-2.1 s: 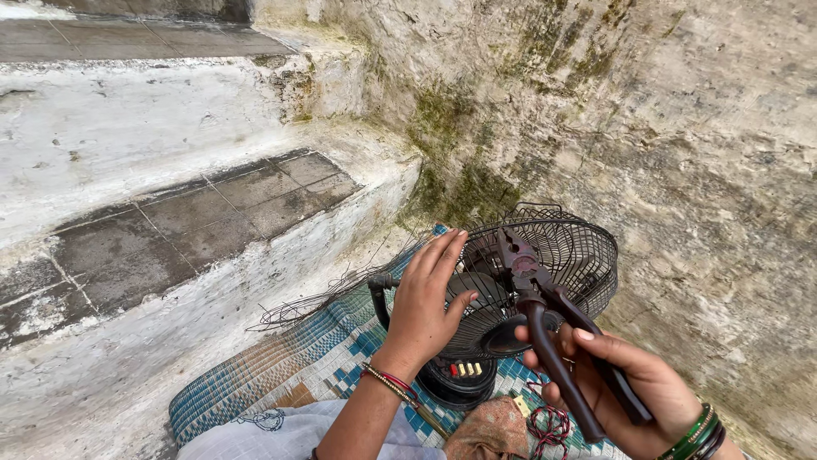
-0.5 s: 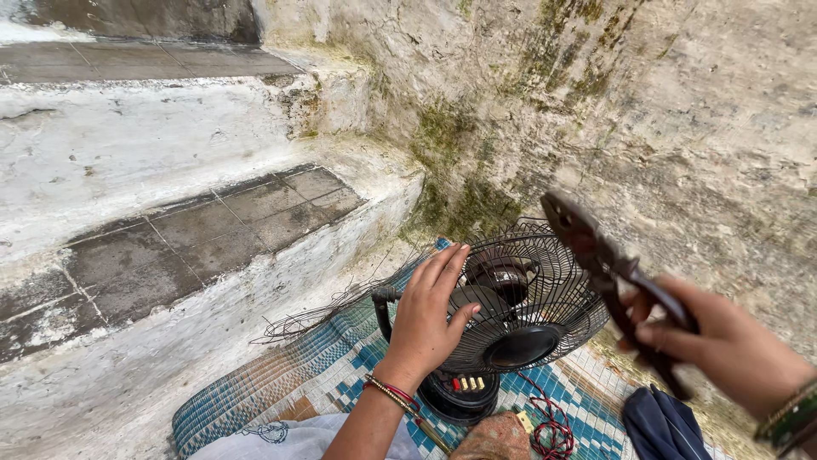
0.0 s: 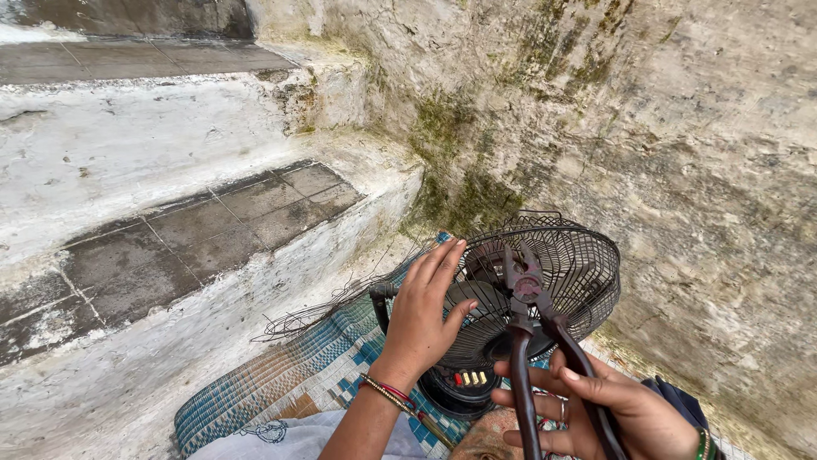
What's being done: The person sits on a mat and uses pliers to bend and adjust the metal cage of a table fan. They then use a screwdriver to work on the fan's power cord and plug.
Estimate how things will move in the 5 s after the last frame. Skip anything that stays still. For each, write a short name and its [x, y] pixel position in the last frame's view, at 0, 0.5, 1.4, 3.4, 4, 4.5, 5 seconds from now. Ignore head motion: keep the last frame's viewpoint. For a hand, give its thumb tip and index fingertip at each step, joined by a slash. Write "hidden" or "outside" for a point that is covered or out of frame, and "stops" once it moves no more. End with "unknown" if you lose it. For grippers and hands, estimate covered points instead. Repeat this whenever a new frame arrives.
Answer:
black table fan: [500, 304] [494, 304] [506, 303] [537, 321] [534, 321] [545, 325] [549, 320]
dark-handled pliers: [536, 317] [528, 313] [590, 227] [531, 450] [514, 457] [518, 456] [556, 451]
left hand: [479, 305]/[461, 240] [480, 309]/[463, 241] [480, 308]/[461, 244] [518, 245]/[504, 239] [523, 242]/[497, 243] [531, 238]/[511, 245] [530, 299]/[495, 233]
right hand: [570, 370]/[531, 343] [553, 356]/[518, 337] [650, 237]/[636, 228] outside outside outside outside

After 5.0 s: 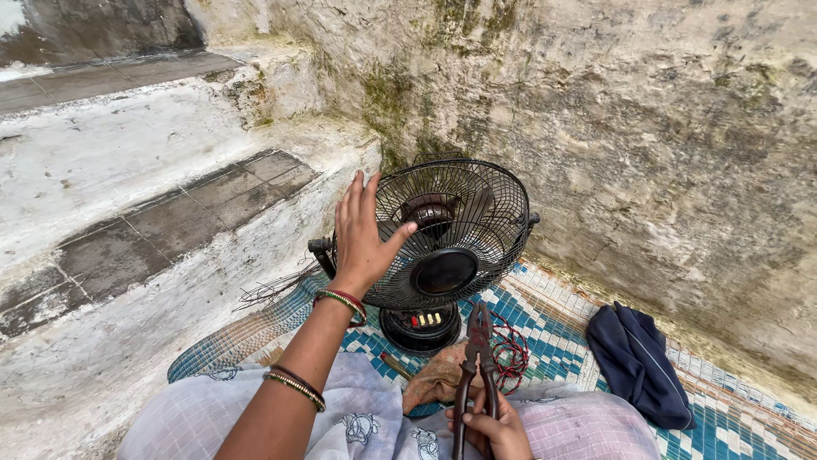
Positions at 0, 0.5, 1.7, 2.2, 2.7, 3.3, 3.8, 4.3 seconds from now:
black table fan: [434, 240] [428, 237] [430, 233] [425, 239] [423, 234] [420, 225] [402, 216] [382, 217]
dark-handled pliers: [479, 360] [526, 319] [508, 314] hidden hidden hidden hidden hidden
left hand: [417, 226]/[375, 173] [413, 252]/[368, 176] [406, 268]/[367, 219] [382, 299]/[326, 293] [384, 297]/[345, 280] [371, 279]/[343, 249] [352, 260]/[334, 242] [328, 250]/[306, 255]
right hand: [468, 416]/[477, 407] [523, 323]/[520, 330] [502, 334]/[511, 315] [503, 269]/[513, 264] [495, 271]/[514, 248] [491, 281]/[508, 255] [486, 280]/[499, 253] [474, 288]/[482, 260]

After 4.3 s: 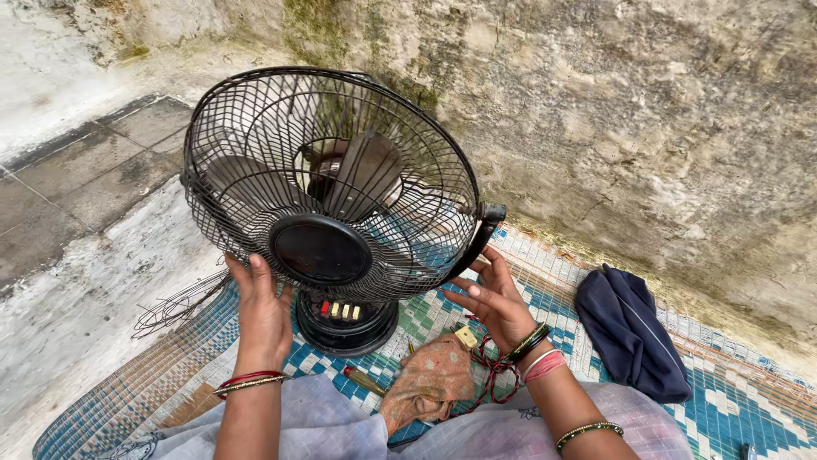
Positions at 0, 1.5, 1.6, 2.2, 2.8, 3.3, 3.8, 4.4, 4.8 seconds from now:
black table fan: [332, 202] [346, 236] [348, 242] stops
orange patterned rag: [430, 381] [430, 381] [430, 381] [430, 381] [446, 367] [308, 351] [324, 386] stops
red-black power cord with cream plug: [492, 362] [492, 362] [492, 362] [492, 362] [492, 362] [456, 336] [464, 330] [497, 334] [482, 354]
red-capped tester screwdriver: [365, 382] [365, 382] [365, 382] [365, 382] [365, 382] hidden hidden hidden [405, 343]
left hand: [254, 256]/[226, 256] [348, 305]/[275, 275] [374, 327]/[299, 289] [443, 394]/[418, 339] [435, 349]/[417, 324] [378, 345]/[368, 333] [393, 360]/[401, 353] [378, 353]/[379, 350] [386, 353]/[389, 344]
right hand: [471, 288]/[475, 243] [494, 320]/[482, 312] [500, 321]/[487, 314] [480, 373]/[474, 360] [452, 387]/[446, 361] [464, 337]/[459, 330] [465, 334]/[456, 307] [498, 326]/[501, 295] [495, 323]/[500, 326]

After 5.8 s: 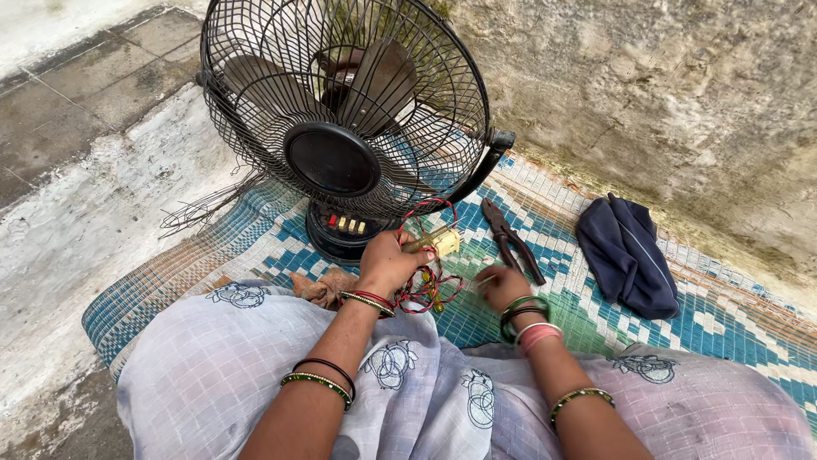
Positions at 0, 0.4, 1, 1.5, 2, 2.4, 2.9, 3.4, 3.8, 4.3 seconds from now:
red-black power cord with cream plug: [431, 266] [427, 259] [435, 279] [439, 283] [466, 281] [472, 279] [460, 270] [451, 277] [444, 274] [466, 268]
yellow screwdriver: [437, 302] [434, 302] [532, 260] [515, 295] [518, 308] [525, 316] [504, 305] [496, 288] [499, 274] [506, 220]
red-capped tester screwdriver: [428, 239] [423, 246] [436, 246] [433, 251] [430, 254] [408, 255] [439, 261] [433, 273] [424, 273] [434, 269]
left hand: [432, 260]/[419, 254] [421, 264]/[408, 261] [437, 259]/[433, 268] [434, 254]/[433, 273] [432, 259]/[428, 269] [409, 238]/[415, 262] [444, 271]/[448, 278] [445, 264]/[449, 259] [441, 283]/[438, 258] [448, 273]/[458, 254]
right hand: [483, 284]/[478, 276] [434, 318]/[426, 300] [530, 243]/[544, 249] [478, 253]/[481, 248] [489, 248]/[494, 256] [496, 250]/[499, 262] [477, 261]/[477, 265] [459, 286]/[451, 265] [484, 279]/[474, 257] [514, 239]/[522, 226]

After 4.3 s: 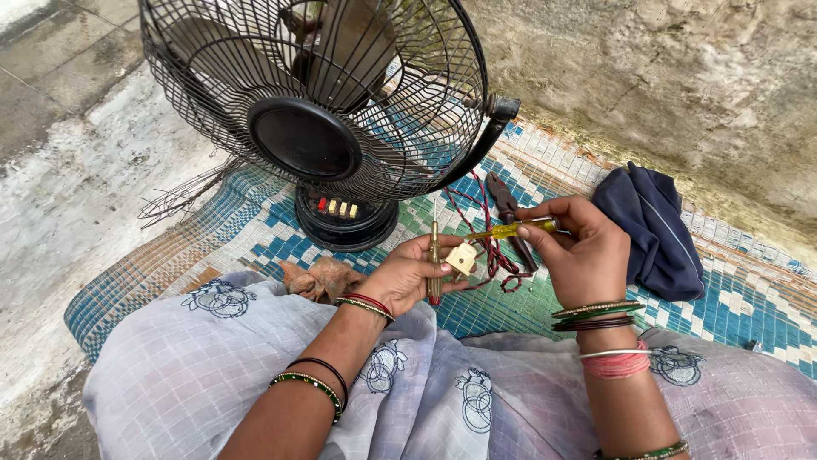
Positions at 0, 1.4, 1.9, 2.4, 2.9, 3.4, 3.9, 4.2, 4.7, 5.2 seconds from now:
yellow screwdriver: [508, 230] [505, 246] [507, 241] [509, 244] [508, 243] [492, 250] [490, 265] [503, 255] stops
left hand: [451, 264]/[461, 242] [448, 247]/[463, 230] [447, 241]/[465, 229] [450, 243]/[467, 231] [449, 243]/[468, 231] [454, 253]/[468, 239] [450, 259]/[461, 247] [444, 248]/[459, 238] stops
right hand: [524, 228]/[532, 212] [526, 253]/[524, 247] [532, 249]/[529, 240] [534, 249]/[532, 241] [536, 251]/[530, 242] [505, 254]/[498, 241] [485, 257]/[511, 262] [508, 247]/[514, 246] [506, 242]/[514, 249] [512, 255]/[520, 252]

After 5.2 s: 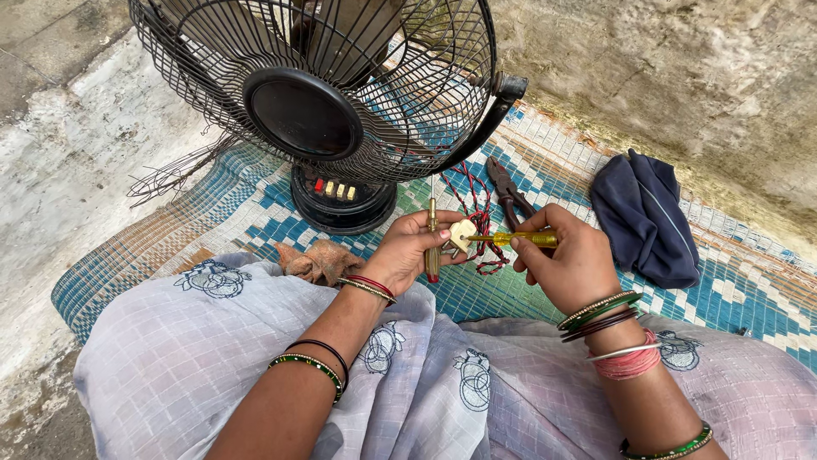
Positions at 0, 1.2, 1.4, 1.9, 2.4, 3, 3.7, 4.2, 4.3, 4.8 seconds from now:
yellow screwdriver: [513, 239] [499, 242] [499, 243] [504, 239] [498, 240] [490, 243] [483, 243] [493, 238] [494, 237] [490, 243]
right hand: [516, 240]/[524, 237] [493, 246]/[513, 230] [493, 246]/[511, 232] [508, 227]/[526, 235] [498, 246]/[512, 238] [503, 246]/[512, 238] [496, 257]/[485, 242] [492, 251]/[493, 229] [490, 244]/[502, 224] [496, 243]/[508, 237]

